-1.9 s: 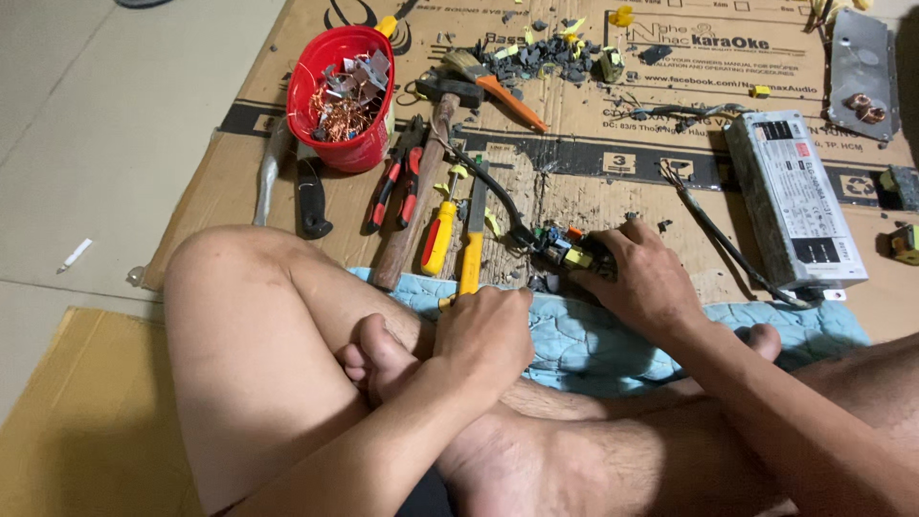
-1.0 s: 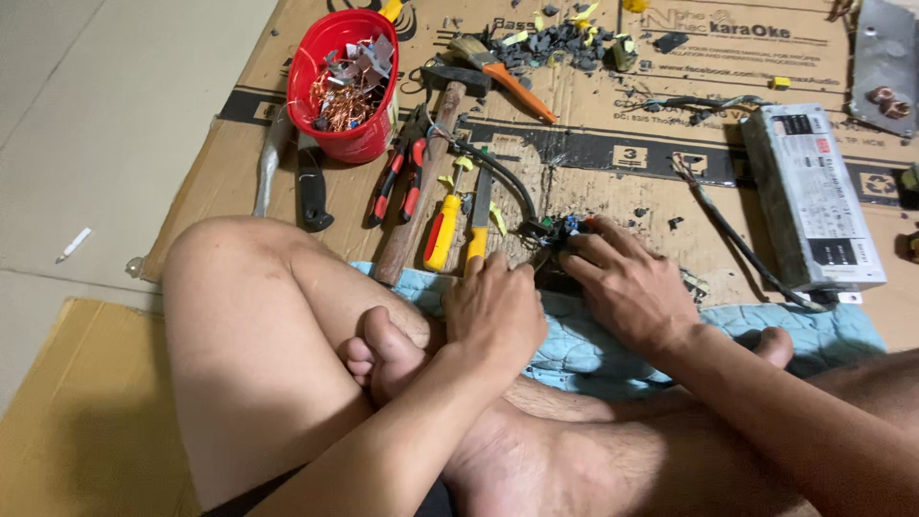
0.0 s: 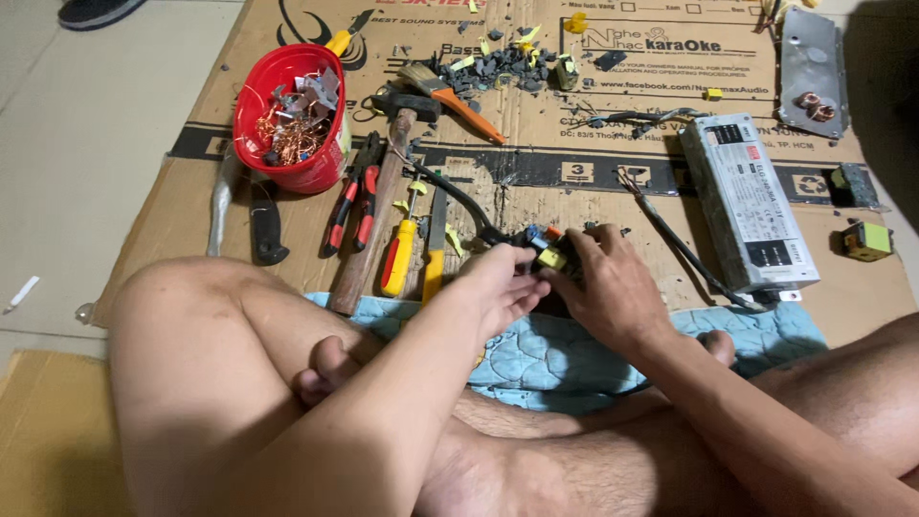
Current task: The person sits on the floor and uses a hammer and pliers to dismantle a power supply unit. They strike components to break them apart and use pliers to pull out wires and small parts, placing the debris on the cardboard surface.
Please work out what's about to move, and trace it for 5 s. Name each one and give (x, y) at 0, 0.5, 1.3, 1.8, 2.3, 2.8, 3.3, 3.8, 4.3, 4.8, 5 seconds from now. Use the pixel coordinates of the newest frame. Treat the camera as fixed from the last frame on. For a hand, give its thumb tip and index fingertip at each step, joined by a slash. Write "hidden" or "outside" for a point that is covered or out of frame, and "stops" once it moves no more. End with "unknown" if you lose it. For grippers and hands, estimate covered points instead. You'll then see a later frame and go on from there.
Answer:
circuit board with coloured components: (563, 258) (564, 245) (643, 275) stops
short black cable with stripped wires: (459, 195) (463, 194) (486, 211) stops
small screwdriver with amber handle: hidden hidden hidden hidden hidden (490, 298) (485, 299) (514, 295) hidden hidden hidden
small dark coil component: hidden (511, 263) (536, 286) (525, 270) (539, 274) (542, 273) (532, 268) (531, 276) (537, 267) (538, 273) (549, 265)
left hand: (535, 253)/(532, 271) (509, 270)/(517, 274) (524, 287)/(536, 289) (517, 274)/(524, 278) (498, 290)/(501, 291) (470, 285)/(467, 257) (481, 312)/(488, 302) (505, 317)/(515, 305) (523, 307)/(522, 305) (511, 308)/(516, 315) (527, 289)/(534, 302)
right hand: (547, 277)/(571, 235) (573, 237)/(569, 242) (534, 300)/(535, 270) (549, 272)/(553, 277) (536, 283)/(542, 261) (537, 284)/(547, 263) (542, 271)/(537, 257) (536, 276)/(536, 265) (537, 273)/(540, 264) (539, 277)/(536, 266) (543, 279)/(539, 274)

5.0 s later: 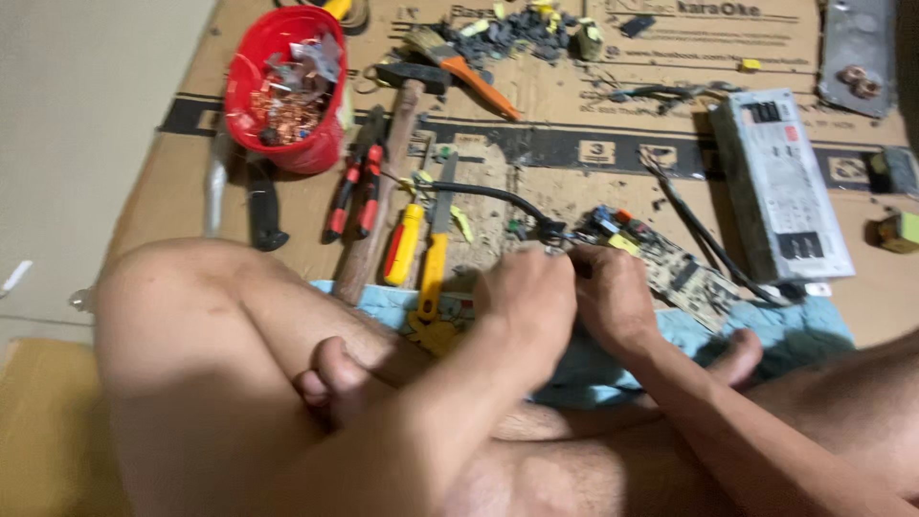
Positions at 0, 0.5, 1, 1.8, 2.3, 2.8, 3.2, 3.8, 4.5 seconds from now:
small dark coil component: (563, 253) (540, 261) (538, 263) (542, 263) (540, 258) (538, 261) (534, 262) (534, 260) (538, 252)
left hand: (543, 285)/(549, 296) (523, 312)/(531, 316) (515, 303)/(525, 293) (530, 299)/(542, 287) (518, 285)/(522, 281) (514, 304)/(520, 302) (519, 317)/(525, 276) (530, 306)/(531, 287) (514, 283)/(515, 269)

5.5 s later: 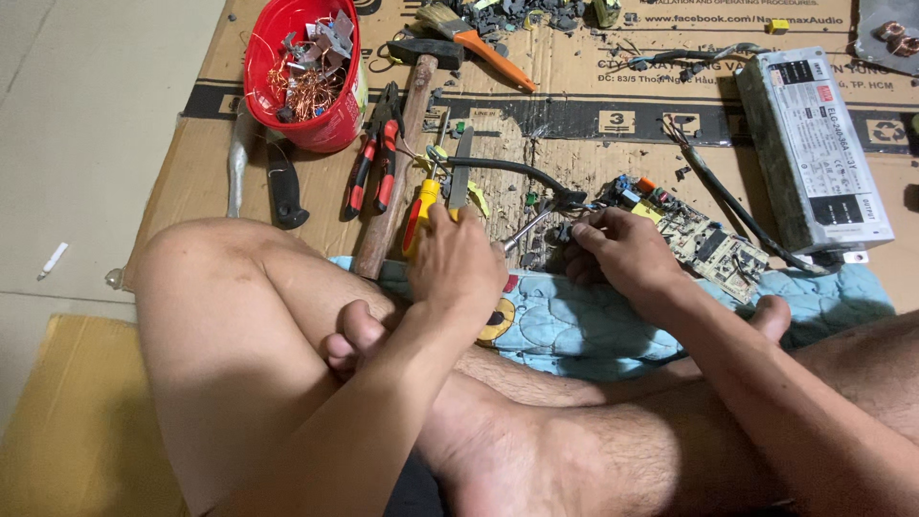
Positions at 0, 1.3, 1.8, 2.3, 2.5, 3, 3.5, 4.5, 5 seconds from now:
small screwdriver with amber handle: (507, 246) hidden hidden (548, 238) hidden hidden hidden hidden hidden
left hand: (491, 247)/(470, 219) (530, 242)/(538, 258) (551, 232)/(551, 251) (543, 254)/(550, 276) (543, 255)/(556, 257) (540, 244)/(544, 260) (536, 212)/(516, 215) (544, 238)/(535, 248) (552, 246)/(548, 261)
right hand: (572, 232)/(568, 235) (567, 238)/(573, 223) (572, 237)/(575, 223) (563, 237)/(577, 225) (562, 238)/(575, 225) (567, 238)/(575, 223) (563, 236)/(572, 222) (574, 236)/(586, 223) (576, 234)/(584, 224)

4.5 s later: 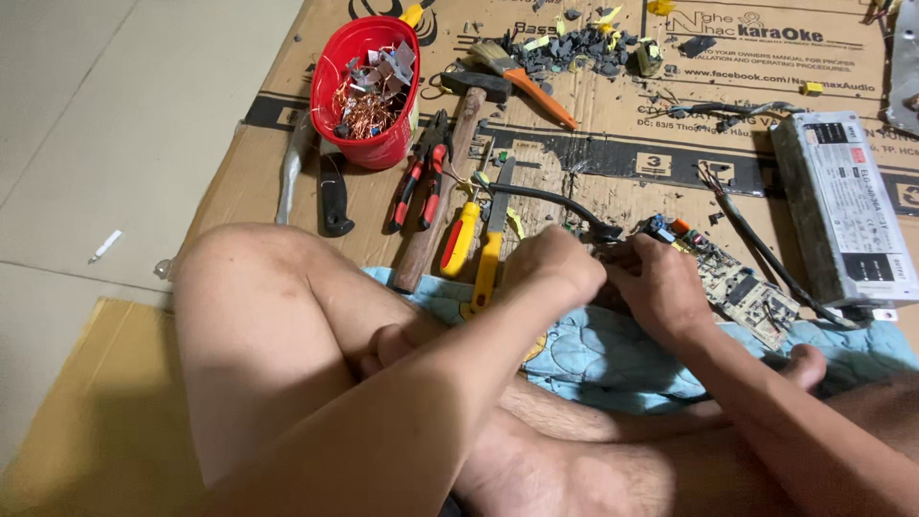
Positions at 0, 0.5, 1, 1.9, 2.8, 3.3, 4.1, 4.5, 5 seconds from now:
small screwdriver with amber handle: hidden hidden (562, 291) (569, 303) (580, 282) (556, 276) (552, 281) (550, 280) (581, 286)
small dark coil component: (605, 256) (607, 257) (604, 268) (606, 269) (609, 268) (588, 287) (582, 290) (580, 288) (591, 287)
left hand: (582, 269)/(570, 278) (591, 277)/(583, 291) (564, 271)/(577, 283) (567, 294)/(584, 300) (578, 283)/(586, 277) (579, 290)/(575, 296) (573, 288)/(579, 327) (575, 292)/(576, 318) (579, 303)/(585, 270)
right hand: (605, 270)/(618, 258) (608, 268)/(615, 259) (615, 271)/(624, 265) (614, 269)/(615, 265) (614, 268)/(601, 276) (583, 272)/(578, 297) (589, 280)/(576, 285) (589, 287)/(574, 286) (597, 285)/(579, 295)

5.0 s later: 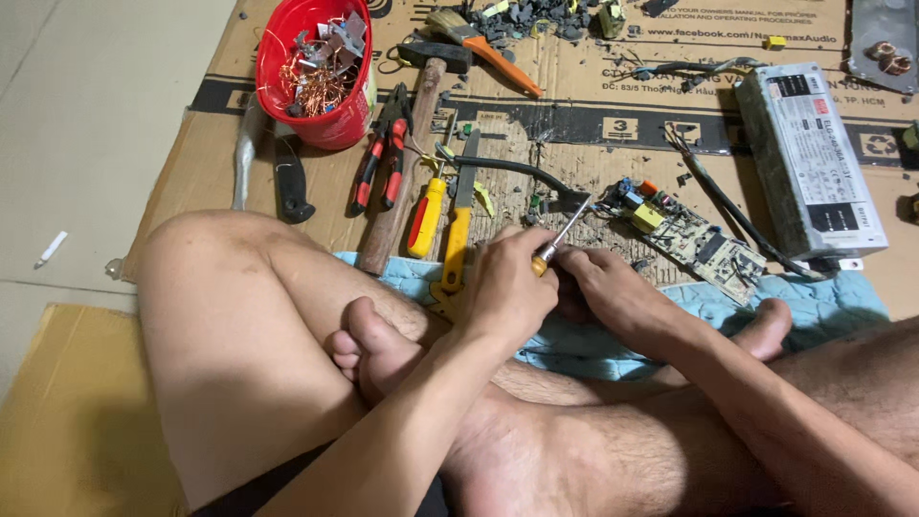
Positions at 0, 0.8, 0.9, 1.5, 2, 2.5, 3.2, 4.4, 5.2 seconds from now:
small screwdriver with amber handle: (547, 254) (535, 245) (535, 245) (519, 234) (523, 245) (520, 250) (514, 250) (530, 262) (537, 256)
left hand: (545, 271)/(551, 237) (556, 271)/(556, 254) (556, 268)/(556, 248) (544, 242)/(546, 244) (555, 247)/(556, 253) (557, 254)/(554, 261) (516, 260)/(517, 261) (532, 259)/(537, 278) (525, 264)/(542, 260)
right hand: (565, 253)/(550, 266) (564, 262)/(552, 283) (567, 265)/(553, 279) (564, 245)/(554, 218) (565, 249)/(560, 232) (565, 260)/(561, 251) (565, 256)/(568, 240) stops

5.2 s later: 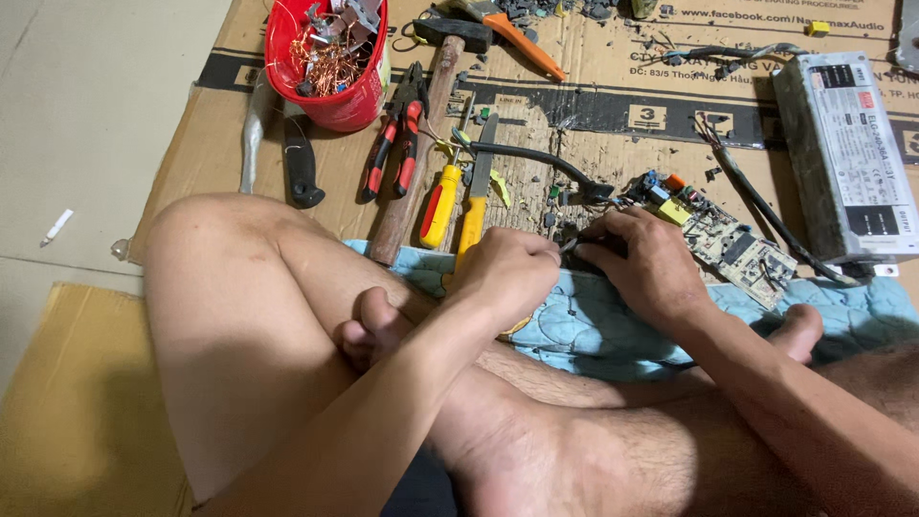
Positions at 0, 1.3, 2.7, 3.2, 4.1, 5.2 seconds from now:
small screwdriver with amber handle: (559, 251) (565, 249) (562, 255) (564, 271) (575, 261) (576, 251)
small dark coil component: (580, 240) (584, 238) (608, 210) (612, 210) (599, 239) (589, 242)
left hand: (547, 261)/(563, 256) (555, 255)/(567, 247) (570, 238)/(586, 235) (573, 242)/(591, 233) (562, 268)/(573, 262) (565, 266)/(575, 265)
right hand: (580, 247)/(583, 233) (583, 248)/(586, 235) (616, 207)/(591, 217) (616, 207)/(597, 217) (595, 240)/(589, 256) (599, 238)/(590, 252)

